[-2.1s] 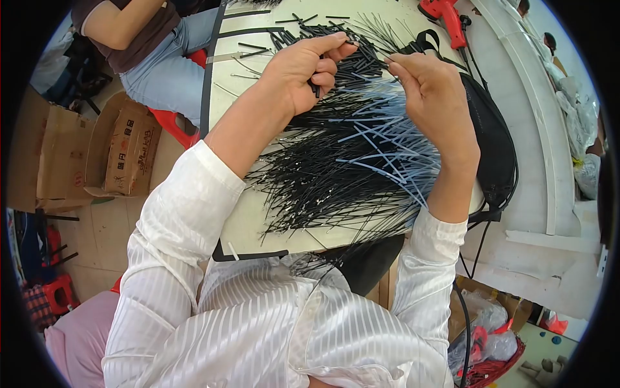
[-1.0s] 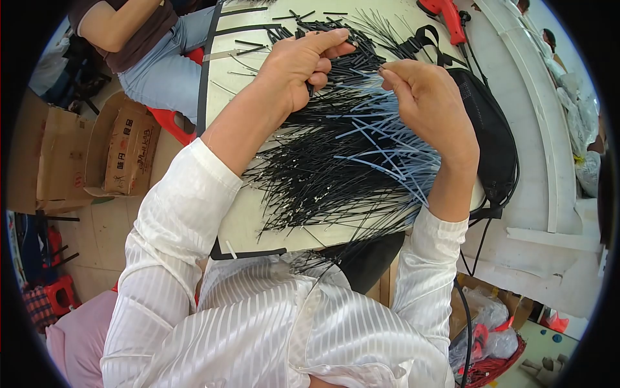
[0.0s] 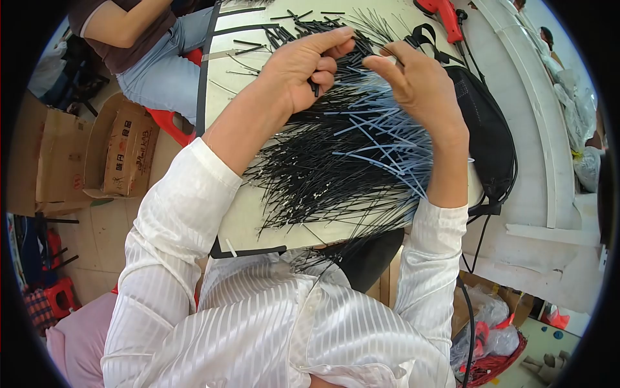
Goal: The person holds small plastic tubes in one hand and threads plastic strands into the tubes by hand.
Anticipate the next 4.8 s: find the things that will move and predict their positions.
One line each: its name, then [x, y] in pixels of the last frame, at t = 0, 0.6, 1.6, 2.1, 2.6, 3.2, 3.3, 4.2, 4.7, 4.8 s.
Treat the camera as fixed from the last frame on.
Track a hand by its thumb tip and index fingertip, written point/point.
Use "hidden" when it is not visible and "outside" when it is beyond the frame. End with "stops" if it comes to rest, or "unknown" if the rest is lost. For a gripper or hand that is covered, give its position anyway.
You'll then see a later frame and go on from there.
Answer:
bunch of short black tubes: [314, 86] [317, 88] [316, 88] [321, 93] [322, 91] [319, 86] [319, 86] [324, 103] [352, 54] [356, 58]
black strand with blue end: [373, 51] [376, 41] [380, 46] [381, 45] [431, 36] hidden hidden hidden hidden hidden
black strand with blue end: hidden hidden hidden hidden hidden hidden hidden [398, 72] [411, 78] [411, 80]
left hand: [349, 35]/[348, 46] [350, 34]/[354, 41] [345, 29]/[352, 37] [355, 38]/[361, 45] [355, 45]/[362, 49] [344, 42]/[353, 45] [345, 43]/[355, 45] [380, 63]/[383, 57] [396, 81]/[384, 47] [397, 78]/[383, 46]
right hand: [377, 57]/[394, 69] [385, 48]/[395, 60] [382, 60]/[400, 65] [384, 44]/[384, 53] [437, 49]/[436, 48] [386, 76]/[385, 76] [379, 80]/[379, 80] [412, 74]/[422, 86] [405, 86]/[420, 94] [406, 87]/[424, 96]

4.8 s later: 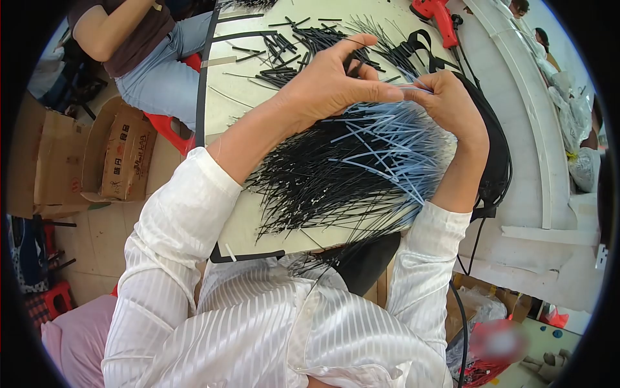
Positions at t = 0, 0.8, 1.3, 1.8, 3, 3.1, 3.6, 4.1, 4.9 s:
bunch of short black tubes: [353, 67] [319, 92] [317, 94] [315, 77] [322, 75] [323, 79] [318, 91] [317, 91] [305, 81]
black strand with blue end: [407, 87] [400, 70] [368, 63] [389, 47] [363, 57] [368, 51] [372, 50] [369, 54] [372, 46]
short black tube: hidden hidden hidden hidden hidden hidden [356, 56] [362, 53] [335, 36]
left hand: [393, 86]/[379, 54] [343, 34]/[356, 38] [337, 37]/[348, 48] [320, 42]/[332, 46] [327, 53]/[341, 48] [330, 57]/[344, 52] [350, 47]/[359, 50] [351, 42]/[361, 44] [324, 32]/[336, 38]
right hand: [401, 94]/[419, 103] [402, 83]/[418, 94] [382, 69]/[386, 67] [390, 57]/[393, 68] [357, 68]/[363, 87] [363, 63]/[367, 83] [378, 55]/[376, 77] [371, 66]/[372, 77] [385, 57]/[385, 55]

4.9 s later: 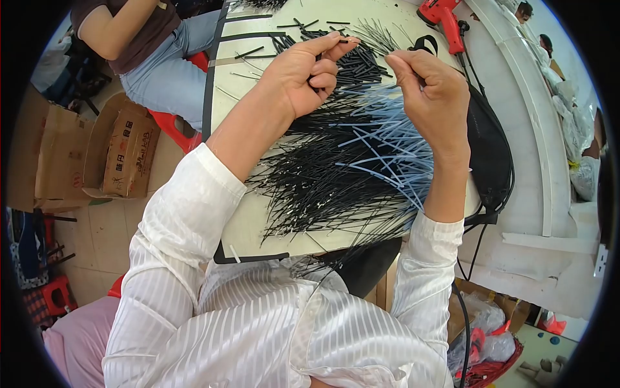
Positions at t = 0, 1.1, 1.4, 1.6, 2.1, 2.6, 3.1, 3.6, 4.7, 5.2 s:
bunch of short black tubes: [314, 84] [315, 90] [314, 90] [315, 90] [315, 87] [317, 86] [318, 92] [320, 93] [327, 103] [320, 92]
black strand with blue end: [382, 52] [380, 61] [380, 61] [380, 62] [377, 60] [375, 64] [373, 68] [376, 65] [380, 57] hidden
short black tube: [345, 41] [348, 46] [348, 46] [349, 46] [351, 49] [356, 53] [360, 57] [361, 54] hidden hidden
left hand: [334, 36]/[346, 42] [338, 39]/[346, 49] [337, 39]/[342, 47] [338, 38]/[344, 46] [340, 43]/[343, 52] [338, 42]/[345, 52] [353, 51]/[358, 60] [351, 47]/[352, 55] [361, 50]/[356, 58] [353, 50]/[357, 55]
right hand: [394, 64]/[394, 62] [393, 70]/[390, 64] [394, 70]/[391, 64] [394, 71]/[392, 66] [394, 70]/[397, 72] [390, 75]/[400, 83] [378, 78]/[380, 72] [375, 72]/[388, 82] [372, 72]/[379, 70] [413, 74]/[413, 69]

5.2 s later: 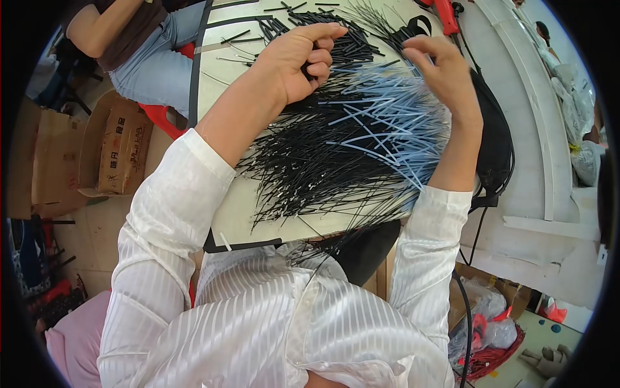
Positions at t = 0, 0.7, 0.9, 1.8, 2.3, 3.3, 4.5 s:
bunch of short black tubes: [308, 71] [329, 61] [363, 75] [330, 88] [326, 80] [324, 56] [318, 71]
black strand with blue end: hidden [395, 54] [404, 52] [420, 79] [370, 38] [351, 49] [365, 31]
left hand: [340, 27]/[345, 31] [369, 38]/[385, 51] [390, 98]/[397, 108] [359, 35]/[376, 41] [352, 33]/[368, 38] [324, 33]/[342, 29] [336, 26]/[348, 28]
right hand: [406, 51]/[405, 46] [394, 46]/[390, 47] [422, 40]/[417, 44] [439, 86]/[435, 90] [377, 54]/[376, 51] [358, 62]/[357, 60] [372, 37]/[373, 43]

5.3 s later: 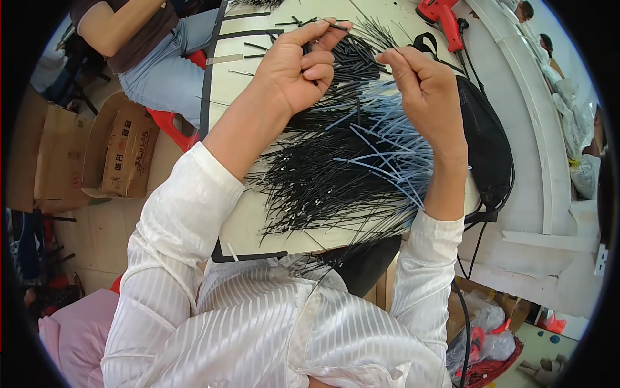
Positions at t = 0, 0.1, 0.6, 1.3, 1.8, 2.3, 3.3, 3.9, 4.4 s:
bunch of short black tubes: [307, 58] [303, 55] [301, 51] [302, 69] [302, 70] [305, 73] [312, 83] [314, 88] hidden
black strand with blue end: [386, 47] [388, 45] [397, 51] [396, 54] [395, 54] [395, 54] [386, 58] [393, 43] [375, 61]
short black tube: [338, 26] [332, 23] [330, 19] [326, 27] [327, 29] [332, 34] [338, 43] [345, 46] hidden
left hand: [327, 28]/[337, 26] [318, 23]/[326, 22] [317, 19]/[325, 21] [315, 24]/[324, 28] [317, 25]/[325, 29] [322, 27]/[330, 33] [331, 36]/[340, 40] [342, 42]/[347, 46] unknown
right hand: [388, 58]/[383, 63] [394, 62]/[389, 68] [400, 65]/[399, 74] [398, 68]/[397, 79] [399, 69]/[398, 80] [396, 67]/[396, 77] [387, 73]/[386, 84] [404, 56]/[403, 54] [384, 71]/[386, 68]

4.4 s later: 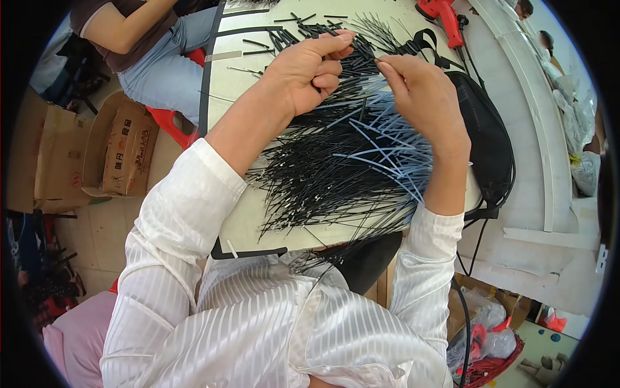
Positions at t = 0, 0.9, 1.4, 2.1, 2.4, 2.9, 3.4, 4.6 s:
bunch of short black tubes: hidden hidden [315, 88] [315, 85] [319, 90] [325, 99] [317, 81] [356, 81]
black strand with blue end: [374, 56] [388, 61] [387, 61] [383, 54] [380, 58] [373, 50] hidden hidden
right hand: [383, 66]/[385, 63] [402, 67]/[399, 65] [400, 67]/[399, 66] [392, 68]/[398, 61] [381, 66]/[400, 69] [369, 56]/[380, 60] [413, 67]/[407, 60] [450, 54]/[446, 51]

